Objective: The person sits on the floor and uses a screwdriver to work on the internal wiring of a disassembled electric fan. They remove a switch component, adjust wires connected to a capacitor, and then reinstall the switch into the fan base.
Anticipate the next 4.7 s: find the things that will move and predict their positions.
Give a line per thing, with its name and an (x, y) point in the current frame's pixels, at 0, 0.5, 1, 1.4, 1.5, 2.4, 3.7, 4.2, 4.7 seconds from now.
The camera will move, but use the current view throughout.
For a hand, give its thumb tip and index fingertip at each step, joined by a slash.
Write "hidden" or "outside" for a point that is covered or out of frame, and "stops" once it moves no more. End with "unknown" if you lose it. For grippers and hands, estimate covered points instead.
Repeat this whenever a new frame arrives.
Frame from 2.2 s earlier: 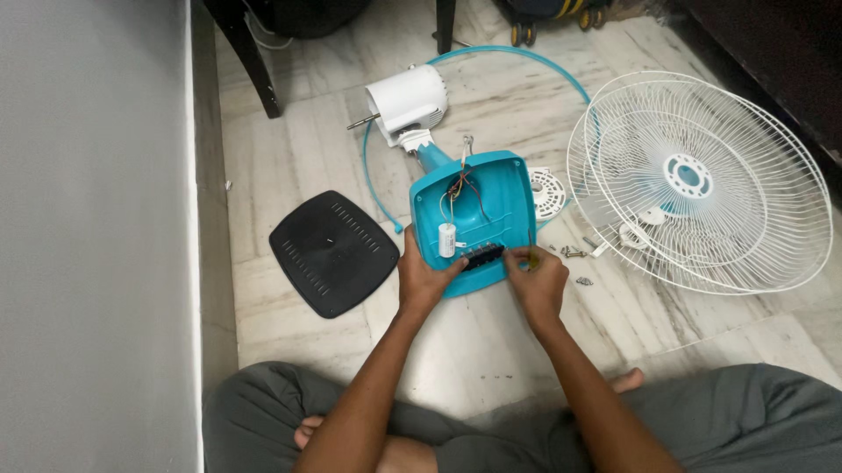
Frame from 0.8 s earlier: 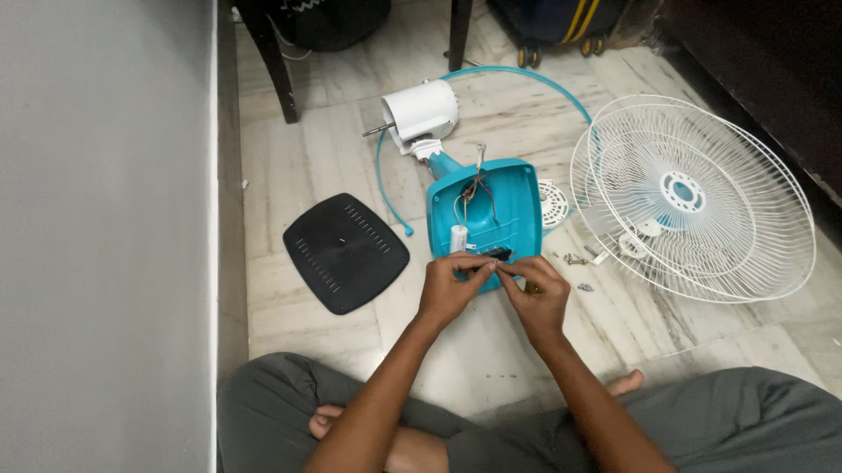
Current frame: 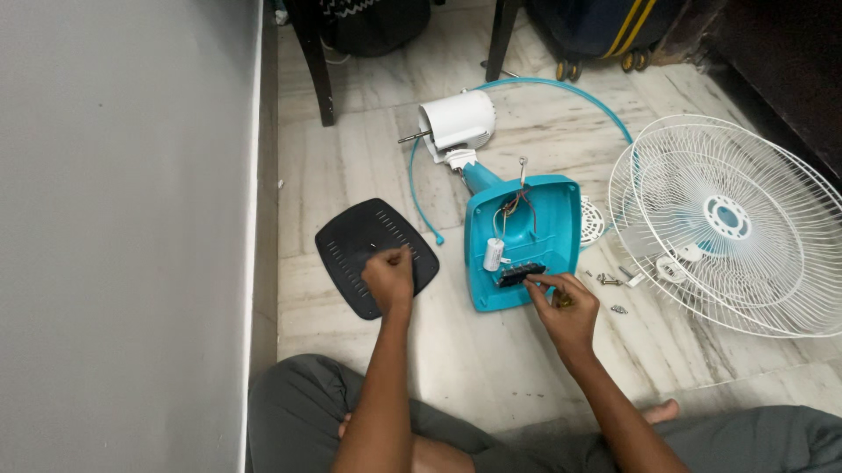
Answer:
yellow-handled screwdriver: (559, 297) (560, 293) (557, 293) (520, 309) (511, 311) (510, 311) (508, 320) (511, 312) (510, 319)
small metal screw: (404, 251) (402, 258) (399, 264) stops
left hand: (405, 246)/(399, 250) (401, 270)/(392, 276) (406, 241)/(412, 247) (501, 274)/(482, 264) (499, 274)/(484, 265) (488, 277)/(480, 278) stops
right hand: (527, 284)/(530, 276) (528, 280)/(531, 274) (532, 293)/(552, 284) (517, 316)/(518, 309) (508, 316)/(508, 316) (509, 312)/(503, 318) (506, 305)/(491, 305) (504, 308)/(504, 303) (503, 304)/(494, 305)

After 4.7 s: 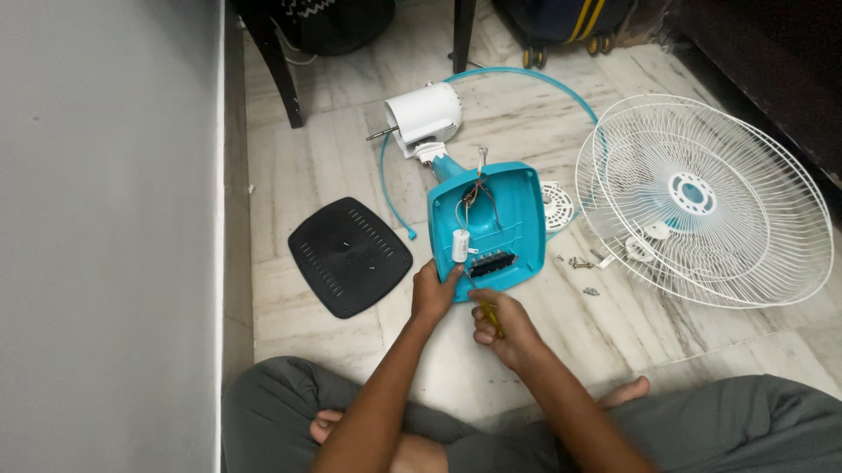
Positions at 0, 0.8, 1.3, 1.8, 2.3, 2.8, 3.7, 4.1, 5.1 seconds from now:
right hand: (477, 295)/(469, 296) (488, 313)/(486, 289) (486, 294)/(476, 296) (481, 298)/(474, 293) (478, 296)/(474, 295) (482, 300)/(481, 283) (486, 296)/(479, 289) (487, 311)/(481, 285) (489, 303)/(483, 289)

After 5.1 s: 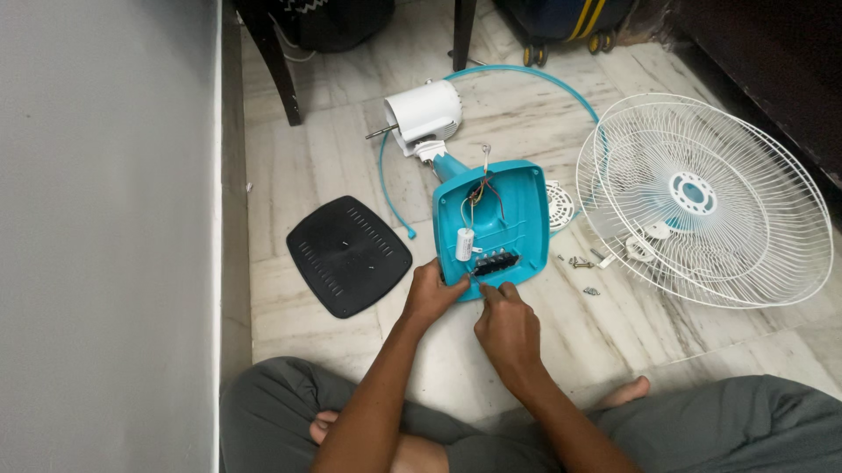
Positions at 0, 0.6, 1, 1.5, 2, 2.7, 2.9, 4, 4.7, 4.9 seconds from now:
yellow-handled screwdriver: (488, 297) (497, 312) (489, 299) (497, 307) (488, 297) (495, 303) (491, 301) (499, 294) (493, 295) (493, 299)

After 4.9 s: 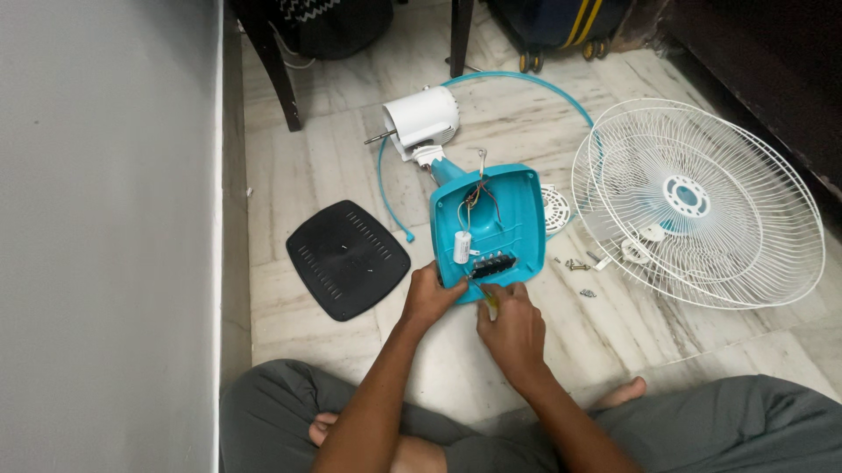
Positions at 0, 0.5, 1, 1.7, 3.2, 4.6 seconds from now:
yellow-handled screwdriver: (491, 301) (493, 301) (497, 298) (496, 280) (497, 283) (524, 286)
small metal screw: hidden hidden hidden (473, 277) (474, 275) (468, 248)
left hand: (465, 280)/(455, 270) (466, 280)/(455, 271) (467, 280)/(455, 273) (471, 279)/(461, 269) (470, 279)/(458, 273) (473, 255)/(467, 245)
right hand: (484, 304)/(486, 286) (487, 305)/(486, 282) (489, 299)/(486, 293) (474, 278)/(482, 278) (474, 279)/(481, 277) (495, 270)/(503, 263)

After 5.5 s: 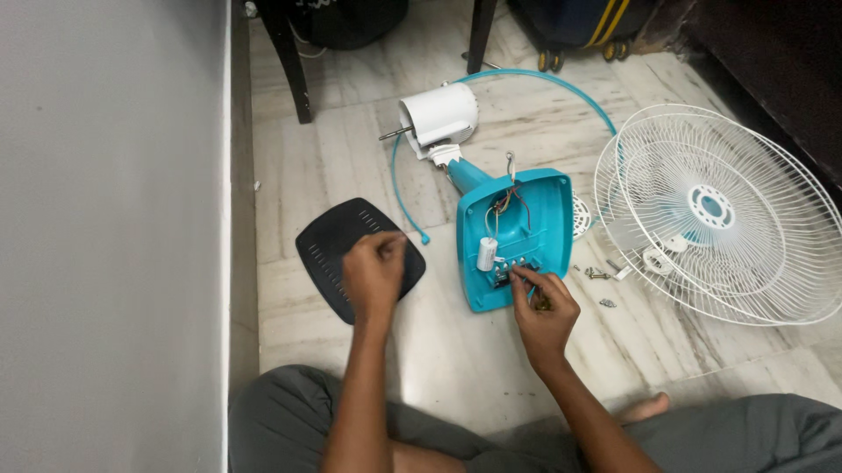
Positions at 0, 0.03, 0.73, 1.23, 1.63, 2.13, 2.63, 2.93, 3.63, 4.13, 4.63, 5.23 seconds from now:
yellow-handled screwdriver: (538, 298) (539, 298) (542, 296) (549, 294) (568, 289) (539, 311) (538, 308) (539, 308) (536, 308) (538, 310) (602, 312) (608, 297)
black push-button switch assembly: (514, 273) (515, 273) (515, 273) (514, 272) (516, 272) (517, 270) (516, 271) (517, 272) (517, 274) (520, 272) (568, 283) (585, 294)
small metal screw: (403, 238) (395, 242) (372, 271) (374, 271) (377, 271) stops
left hand: (401, 241)/(397, 236) (391, 244)/(388, 241) (372, 274)/(372, 272) (372, 273)/(371, 271) (383, 256)/(378, 259) (493, 257)/(479, 251) (482, 259)/(479, 275) (478, 258)/(478, 272) (476, 269)/(476, 274) (475, 265)/(473, 262) stops
right hand: (513, 278)/(517, 265) (513, 279)/(517, 265) (519, 274)/(522, 263) (526, 271)/(528, 263) (543, 278)/(544, 274) (520, 271)/(520, 278) (520, 272)/(518, 277) (519, 272)/(518, 279) (524, 271)/(516, 281) (535, 269)/(524, 277) (579, 286)/(574, 293) (591, 300)/(595, 302)

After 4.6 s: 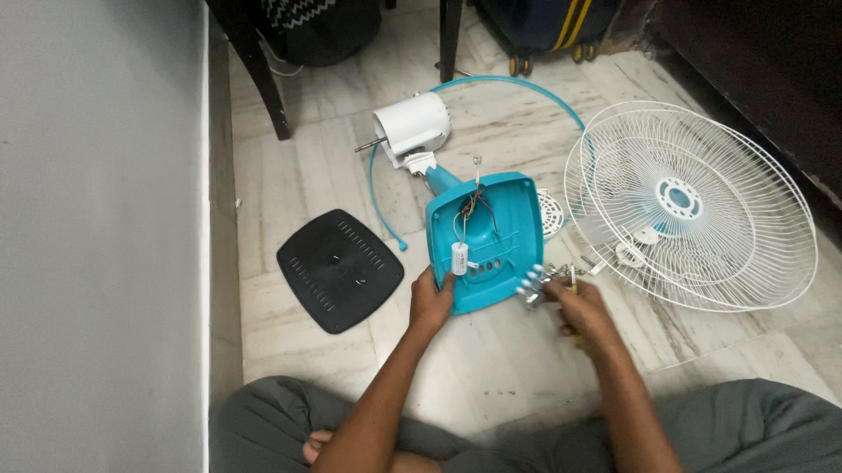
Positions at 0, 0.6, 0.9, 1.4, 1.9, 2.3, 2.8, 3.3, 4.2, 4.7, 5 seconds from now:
teal fan base with white motor: (484, 236) (487, 237) (486, 237) (485, 237) (485, 238) (485, 238) (485, 238) (484, 236) (475, 239) (468, 239) (467, 235)
yellow-handled screwdriver: (576, 309) (583, 294) (581, 293) (604, 288) (603, 288) (577, 292) (585, 283) (540, 284) (510, 284) (506, 280) (506, 276)
black push-button switch assembly: (542, 282) (561, 293) (557, 296) (561, 296) (560, 295) (560, 290) (565, 284) (569, 290) (576, 300) stops
left hand: (452, 272)/(451, 270) (454, 272)/(453, 269) (453, 273)/(452, 267) (452, 272)/(453, 269) (451, 272)/(452, 268) (452, 273)/(452, 267) (451, 271)/(450, 266) (450, 271)/(447, 264) (441, 251)/(428, 239) (440, 242)/(428, 248) (436, 240)/(424, 240)
right hand: (553, 284)/(550, 292) (567, 298)/(572, 300) (566, 297)/(570, 288) (586, 290)/(587, 288) (568, 295)/(587, 292) (543, 312)/(573, 293) (555, 298)/(577, 287) (516, 281)/(526, 273) (499, 276)/(498, 267) (497, 275)/(497, 266) (497, 268)/(496, 260)

